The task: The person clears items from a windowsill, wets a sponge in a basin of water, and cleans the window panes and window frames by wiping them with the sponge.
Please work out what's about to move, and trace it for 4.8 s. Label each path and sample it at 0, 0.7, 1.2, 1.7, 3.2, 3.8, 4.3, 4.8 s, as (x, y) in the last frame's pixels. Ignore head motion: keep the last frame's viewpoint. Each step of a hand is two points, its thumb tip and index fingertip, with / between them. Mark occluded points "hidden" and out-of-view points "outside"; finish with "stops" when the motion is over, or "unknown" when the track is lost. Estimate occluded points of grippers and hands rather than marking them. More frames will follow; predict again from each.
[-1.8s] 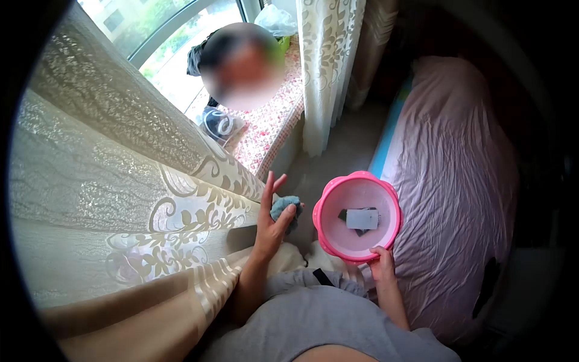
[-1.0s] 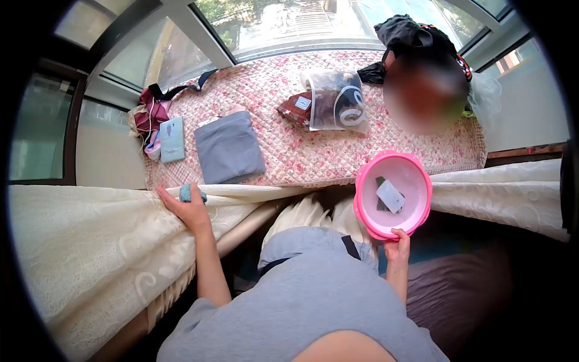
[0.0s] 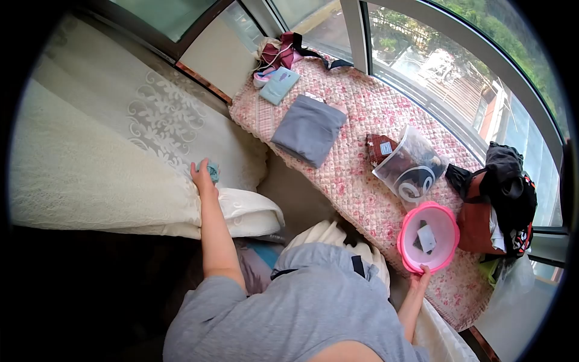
teal cloth: (211, 173) (230, 172) (282, 126) (344, 154) (342, 175) (345, 198) (340, 203) (351, 230)
white lace curtain: (136, 163) (138, 150) (165, 108) stops
pink floral quilted mat: (357, 167) (357, 167) (357, 167) (364, 142) (356, 130) (344, 147) (337, 142) (342, 139)
maroon bag with dark straps: (280, 54) (280, 54) (280, 54) (280, 54) (280, 40) (355, 72) (367, 82) (367, 82)
left hand: (206, 159)/(194, 162) (231, 166)/(228, 168) (273, 117)/(291, 124) (243, 96)/(232, 93) (255, 80)/(253, 78) (303, 153)/(310, 151) (291, 121)/(293, 105) (281, 40)/(291, 30)
right hand: (421, 266)/(424, 260) (399, 273)/(393, 272) (278, 132)/(291, 113) (356, 138)/(349, 144) (355, 165)/(348, 168) (360, 187)/(353, 190) (355, 193)/(349, 195) (367, 226)/(360, 225)

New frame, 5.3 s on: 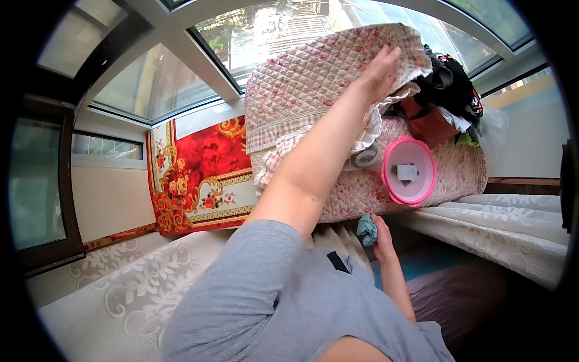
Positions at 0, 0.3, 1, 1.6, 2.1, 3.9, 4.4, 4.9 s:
teal cloth: (366, 230) (369, 233) (335, 182) (346, 224) (292, 215) hidden hidden (325, 168)
pink floral quilted mat: (335, 113) (341, 143) (317, 146) (334, 135) stops
left hand: (400, 49)/(390, 48) (304, 108)/(291, 95) (283, 205)/(274, 183) (239, 218)/(240, 214) (302, 225)/(296, 210) unknown
right hand: (374, 216)/(368, 219) (374, 222)/(370, 224) (334, 174)/(338, 164) (355, 209)/(346, 213) (302, 221)/(301, 211) unknown

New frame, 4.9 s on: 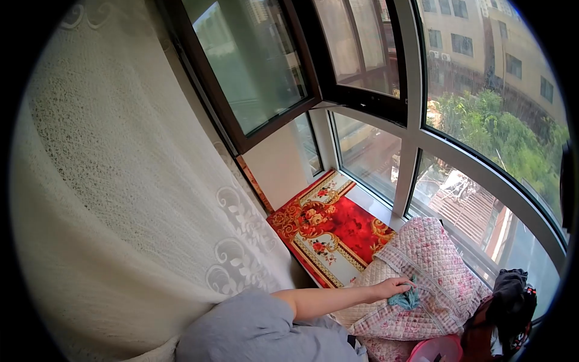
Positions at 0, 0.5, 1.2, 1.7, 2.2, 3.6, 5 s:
teal cloth: (405, 297) (412, 293) (389, 294) (391, 294) (391, 291) (386, 294) (386, 291)
dark green scouring pad: hidden outside (436, 354) (436, 361) outside (436, 356) outside
left hand: (410, 288)/(415, 289) (408, 300)/(414, 298) (379, 298)/(382, 292) (382, 292)/(387, 289) (386, 286)/(392, 285) (382, 290)/(390, 288) (384, 285)/(389, 286)
right hand: outside/(442, 361) outside (427, 357)/(442, 351) (441, 356)/(440, 359) (447, 360)/(447, 359) (431, 353)/(442, 352) outside

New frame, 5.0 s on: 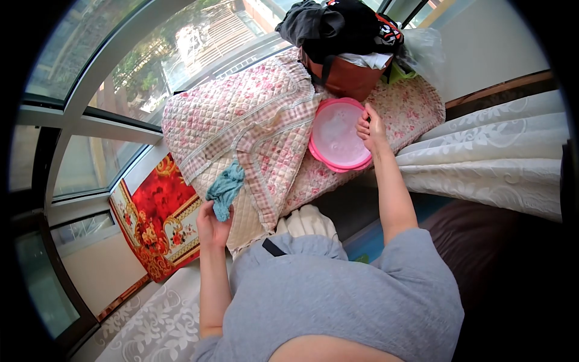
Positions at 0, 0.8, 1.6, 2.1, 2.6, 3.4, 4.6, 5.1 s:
teal cloth: (225, 189) (232, 158) stops
dark green scouring pad: (367, 119) (377, 132) (91, 94) (101, 56) (62, 118) outside outside outside
left hand: (210, 202)/(214, 194) (218, 201)/(222, 193) (176, 256)/(176, 249) (166, 253)/(166, 247) (138, 208)/(140, 200) (171, 233)/(172, 228) unknown
right hand: (367, 106)/(364, 117) (378, 120)/(371, 119) (97, 93)/(87, 84) (108, 53)/(89, 51) (69, 115)/(58, 115) outside outside outside

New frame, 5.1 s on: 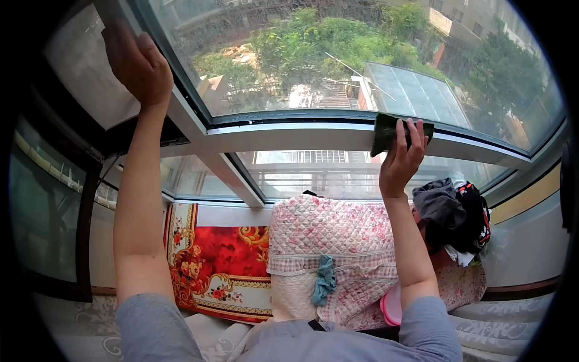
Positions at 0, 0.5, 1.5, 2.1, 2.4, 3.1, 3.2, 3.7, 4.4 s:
dark green scouring pad: (396, 134) (220, 135) (216, 137) (426, 139) (242, 133) (146, 84) (115, 38) (177, 123) hidden
left hand: (145, 32)/(123, 14) (134, 39)/(112, 22) (131, 42)/(110, 25) (133, 40)/(115, 23) (133, 40)/(114, 22) (130, 179)/(118, 156) (171, 220)/(159, 203) (238, 289)/(216, 270) (241, 290)/(215, 270)
right hand: (395, 137)/(399, 121) (233, 140)/(221, 128) (222, 146)/(209, 133) (426, 138)/(427, 129) (252, 138)/(242, 126) (151, 82)/(159, 69) (116, 37)/(127, 16) (184, 125)/(173, 115) unknown

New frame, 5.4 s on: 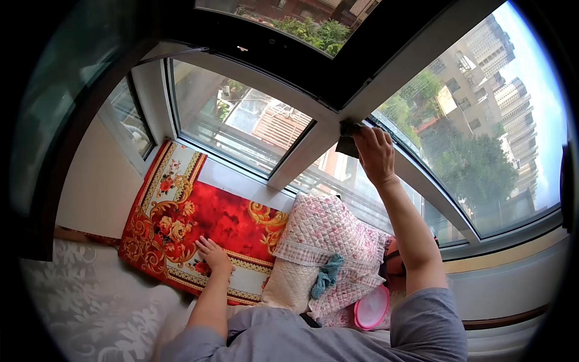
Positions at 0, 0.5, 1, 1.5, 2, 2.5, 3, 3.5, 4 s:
dark green scouring pad: (350, 138) (362, 137) (326, 139) (331, 137) (296, 172) (298, 241) (257, 248) (342, 127) (353, 122)
right hand: (360, 143)/(358, 136) (370, 142)/(372, 135) (337, 140)/(335, 135) (338, 139)/(335, 134) (311, 172)/(312, 170) (308, 235)/(298, 230) (334, 280)/(333, 274) (350, 310)/(349, 307) (348, 295)/(345, 293)

